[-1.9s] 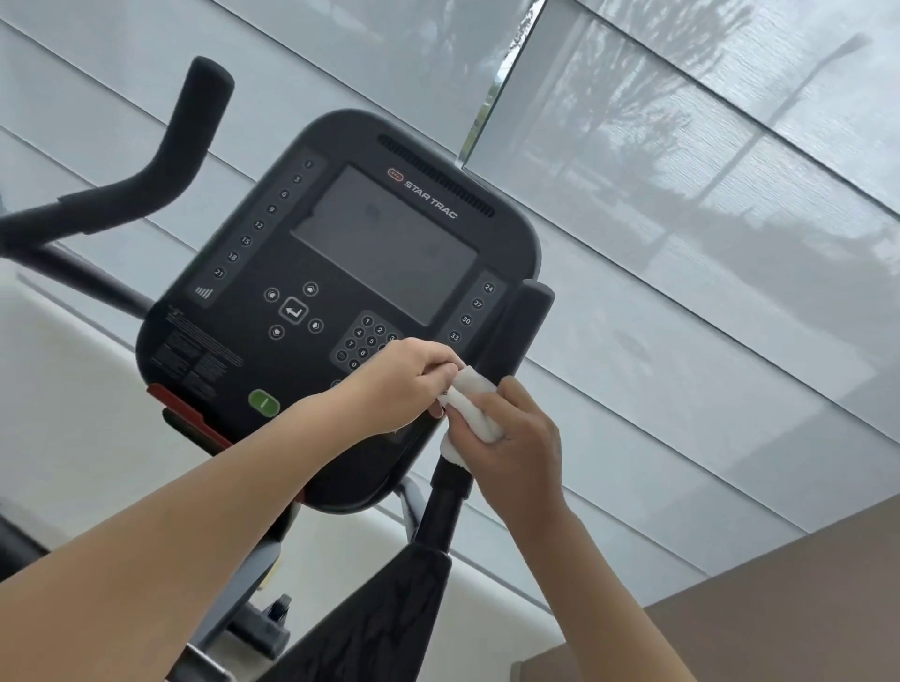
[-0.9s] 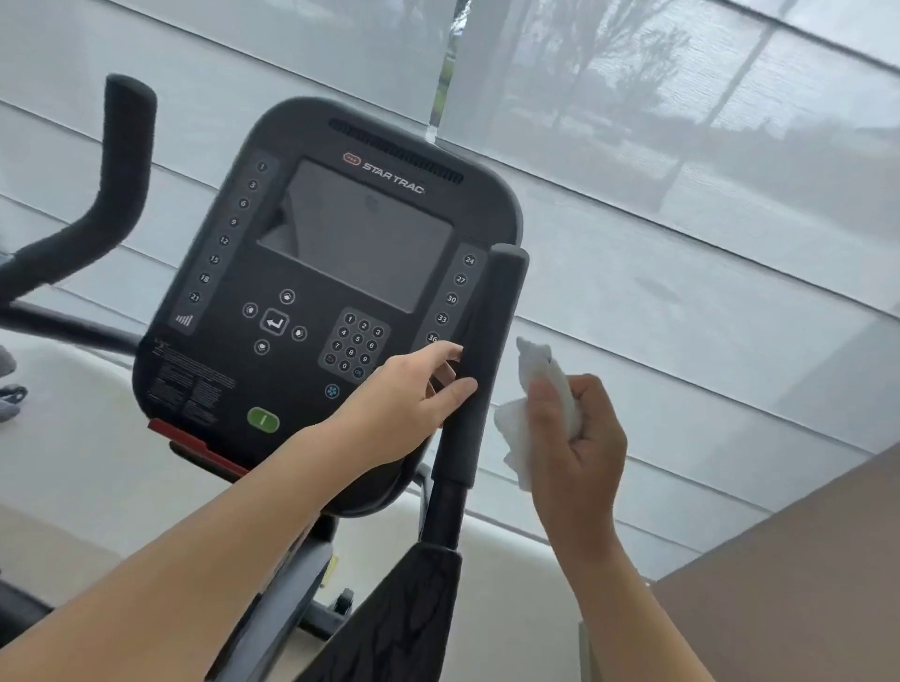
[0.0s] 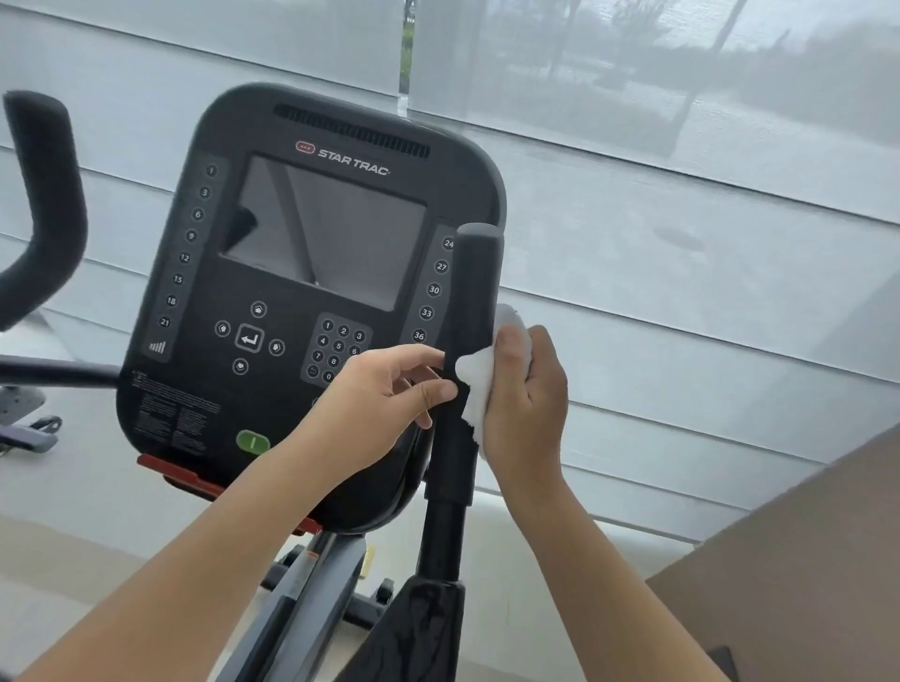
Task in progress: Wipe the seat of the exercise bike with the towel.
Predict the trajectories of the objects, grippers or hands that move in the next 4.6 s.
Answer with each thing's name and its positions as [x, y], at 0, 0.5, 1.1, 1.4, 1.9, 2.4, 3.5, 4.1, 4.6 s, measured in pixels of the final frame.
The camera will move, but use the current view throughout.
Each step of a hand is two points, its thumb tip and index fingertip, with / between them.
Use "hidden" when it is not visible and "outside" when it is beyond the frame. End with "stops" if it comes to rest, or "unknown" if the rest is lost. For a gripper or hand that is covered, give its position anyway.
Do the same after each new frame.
white towel: [489, 371] [491, 343] [499, 432] [441, 302] [413, 457] [420, 443] [425, 491] [439, 479] [474, 553]
left hand: [451, 381]/[456, 364] [450, 382]/[452, 364] [454, 384]/[453, 368] [414, 361]/[421, 359] [379, 347]/[398, 350] [398, 344]/[412, 358] [444, 369]/[435, 405] [443, 385]/[444, 395] [440, 497]/[439, 461]
right hand: [510, 328]/[504, 373] [513, 281]/[506, 328] [499, 393]/[512, 431] [417, 297]/[431, 282] [394, 431]/[435, 446] [408, 434]/[441, 460] [407, 489]/[425, 488] [423, 471]/[455, 477] [478, 508]/[495, 557]

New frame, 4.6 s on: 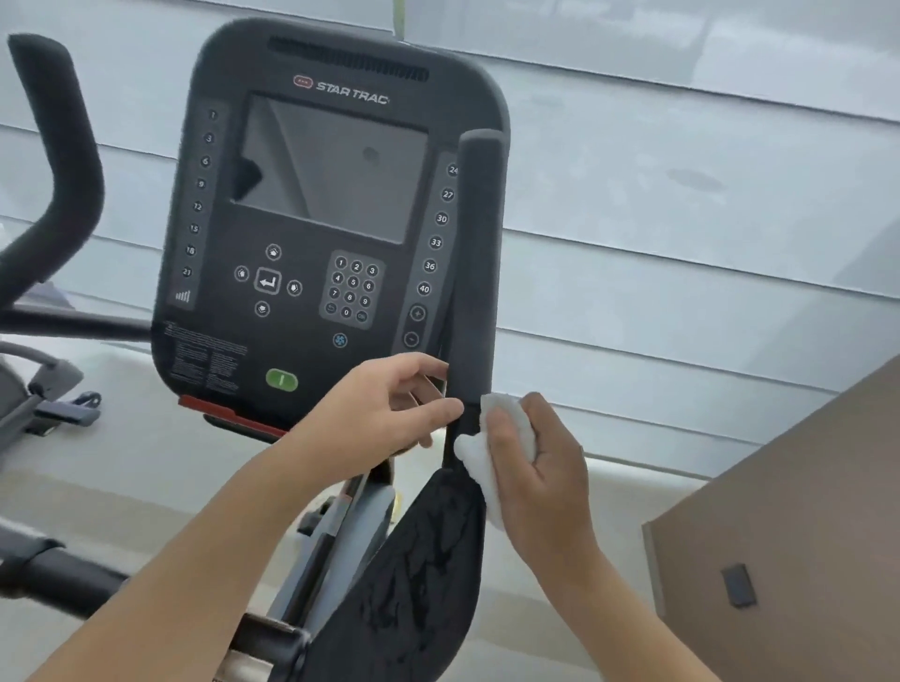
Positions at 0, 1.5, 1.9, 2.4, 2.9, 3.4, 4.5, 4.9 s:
white towel: [495, 447] [418, 445] [462, 422] [498, 482] [457, 489] [440, 468] [402, 443] [457, 492]
left hand: [460, 401]/[458, 368] [389, 374]/[410, 374] [388, 368]/[405, 373] [407, 380]/[420, 384] [404, 414]/[420, 421] [385, 461]/[399, 472] [380, 485]/[378, 529] [369, 546]/[390, 539]
right hand: [496, 407]/[514, 451] [395, 425]/[443, 449] [449, 408]/[478, 432] [485, 471]/[526, 488] [443, 494]/[484, 498] [426, 459]/[475, 474] [385, 425]/[436, 439] [447, 489]/[500, 507]

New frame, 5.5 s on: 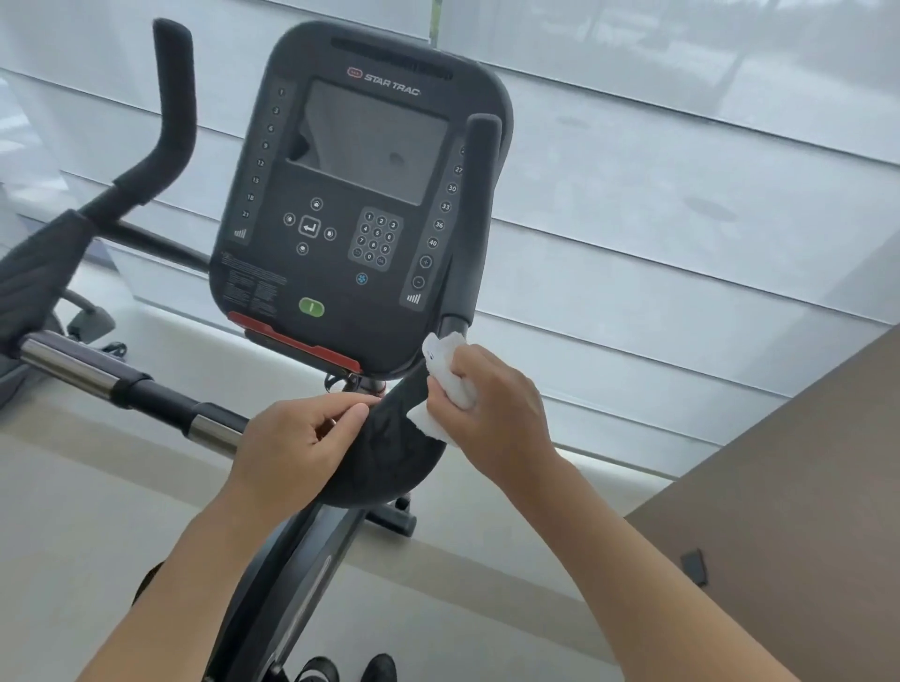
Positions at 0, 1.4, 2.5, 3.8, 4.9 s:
white towel: [443, 380] [420, 347] [441, 394] [407, 364] [417, 408]
left hand: [360, 403]/[382, 397] [364, 402]/[387, 403] [343, 414]/[376, 400] [340, 417]/[371, 404] [325, 443]/[355, 420]
right hand: [440, 380]/[477, 390] [416, 338]/[453, 351] [439, 397]/[454, 404] [405, 361]/[431, 371] [415, 409]/[432, 416]

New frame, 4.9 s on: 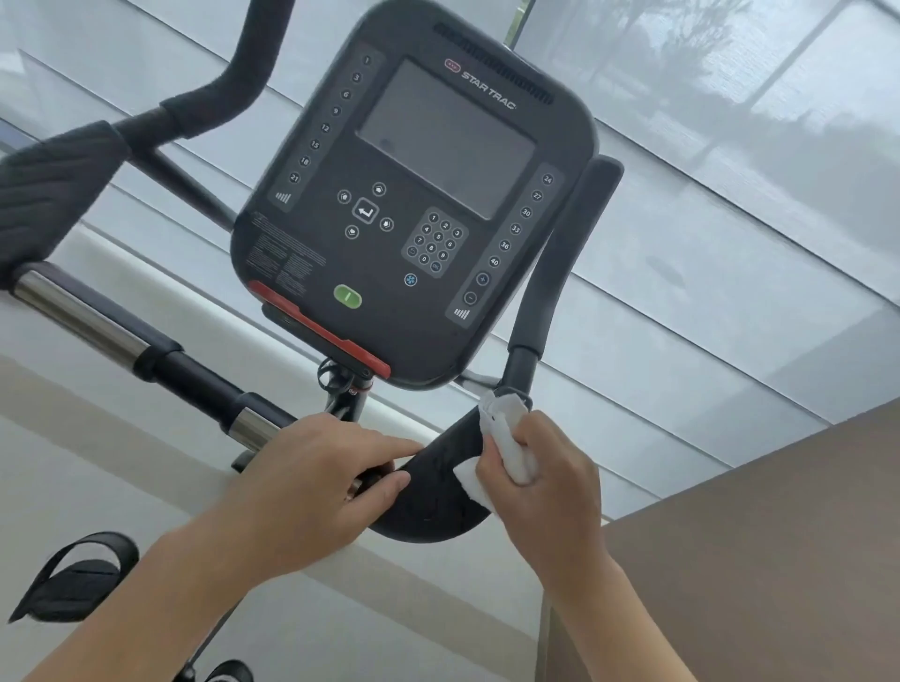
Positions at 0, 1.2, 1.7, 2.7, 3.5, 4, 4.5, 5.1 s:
white towel: [499, 447] [481, 458] [439, 507] [508, 418] [518, 480] [531, 447] [486, 512] [416, 497]
left hand: [407, 473]/[428, 447] [405, 535]/[414, 463] [389, 539]/[392, 477] [391, 534]/[389, 474] [449, 431]/[450, 444] [445, 439]/[402, 469] [441, 446]/[393, 475] [377, 442]/[338, 467]
right hand: [489, 445]/[526, 463] [471, 456]/[504, 475] [423, 511]/[451, 525] [502, 410]/[530, 435] [524, 470]/[531, 499] [539, 429]/[543, 458] [481, 494]/[498, 526] [418, 492]/[422, 514]

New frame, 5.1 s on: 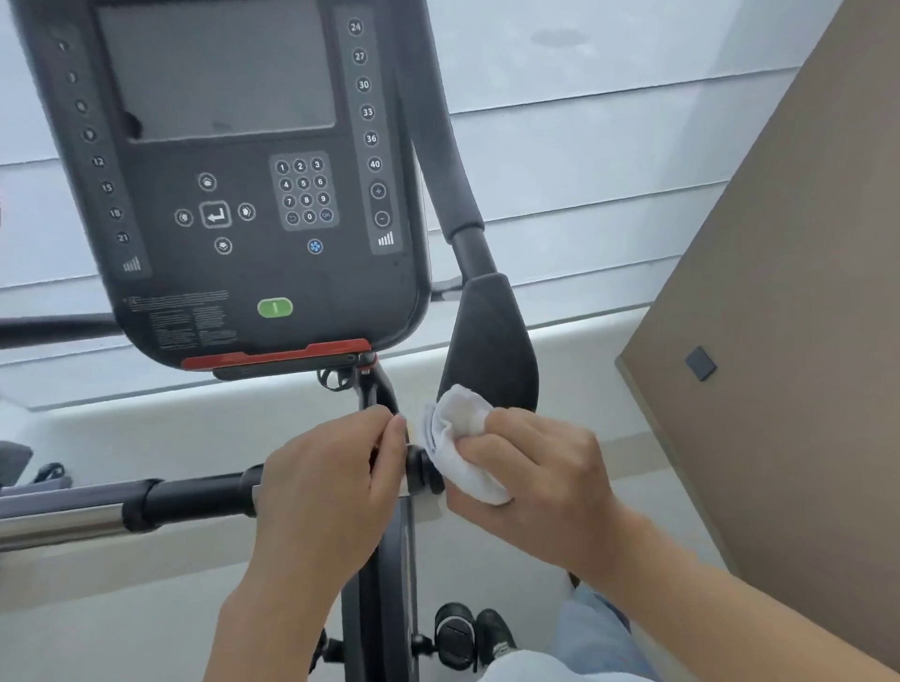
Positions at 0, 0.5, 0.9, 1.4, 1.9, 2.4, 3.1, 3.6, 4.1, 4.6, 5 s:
white towel: [461, 442] [461, 367] [463, 288] [452, 306] [451, 329] [515, 372] [527, 313] [468, 195] [486, 247] [454, 179] [469, 196]
left hand: [392, 423]/[375, 471] [372, 426]/[370, 471] [372, 424]/[370, 467] [367, 432]/[367, 472] [366, 429]/[366, 469] [403, 397]/[418, 390] [475, 255]/[457, 205] [473, 250]/[451, 205] [464, 250]/[443, 206] stops
right hand: [458, 437]/[477, 450] [445, 373]/[445, 353] [441, 275]/[485, 294] [426, 296]/[478, 305] [429, 314]/[468, 323] [505, 358]/[530, 378] [524, 276]/[521, 310] [474, 166]/[465, 197] [484, 216]/[496, 253] [456, 140]/[457, 180] [471, 157]/[480, 198]

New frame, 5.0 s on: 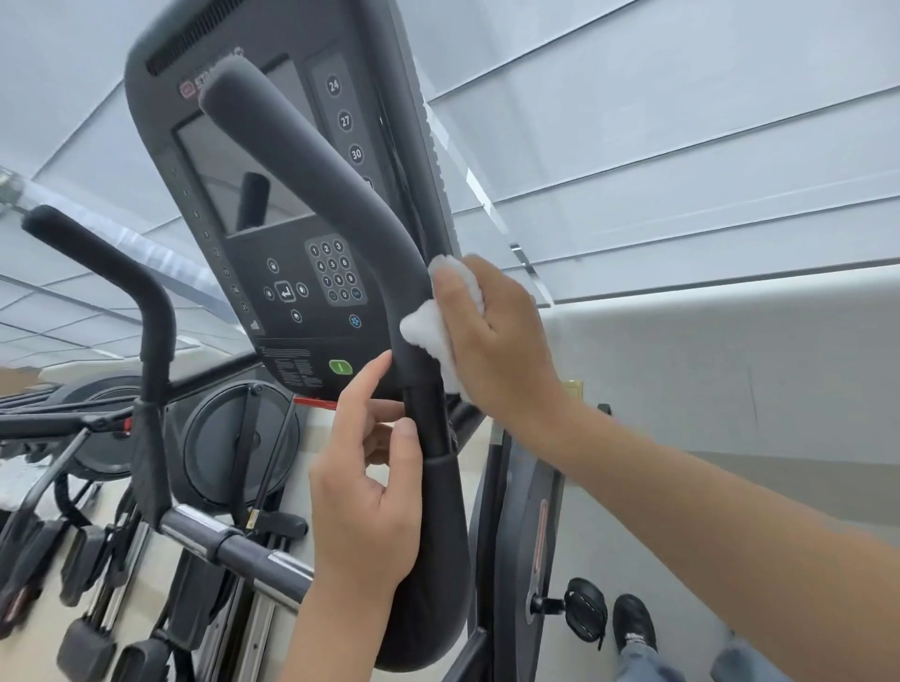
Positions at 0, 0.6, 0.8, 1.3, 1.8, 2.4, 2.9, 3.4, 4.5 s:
white towel: [440, 321] [441, 332] [451, 415] [461, 492] [461, 594] [461, 542] [419, 650] [338, 607] [350, 523]
left hand: [401, 423]/[389, 357] [401, 420]/[389, 353] [399, 421]/[389, 355] [397, 422]/[388, 359] [409, 460]/[384, 381] [371, 609]/[404, 556] [342, 589]/[343, 620] [331, 595]/[342, 602] [322, 582]/[323, 612]
right hand: [446, 263]/[463, 316] [444, 290]/[467, 334] [447, 381]/[475, 416] [466, 452]/[494, 500] [477, 557]/[476, 602] [482, 508]/[491, 568] [395, 645]/[442, 624] [321, 611]/[359, 607] [350, 509]/[365, 549]

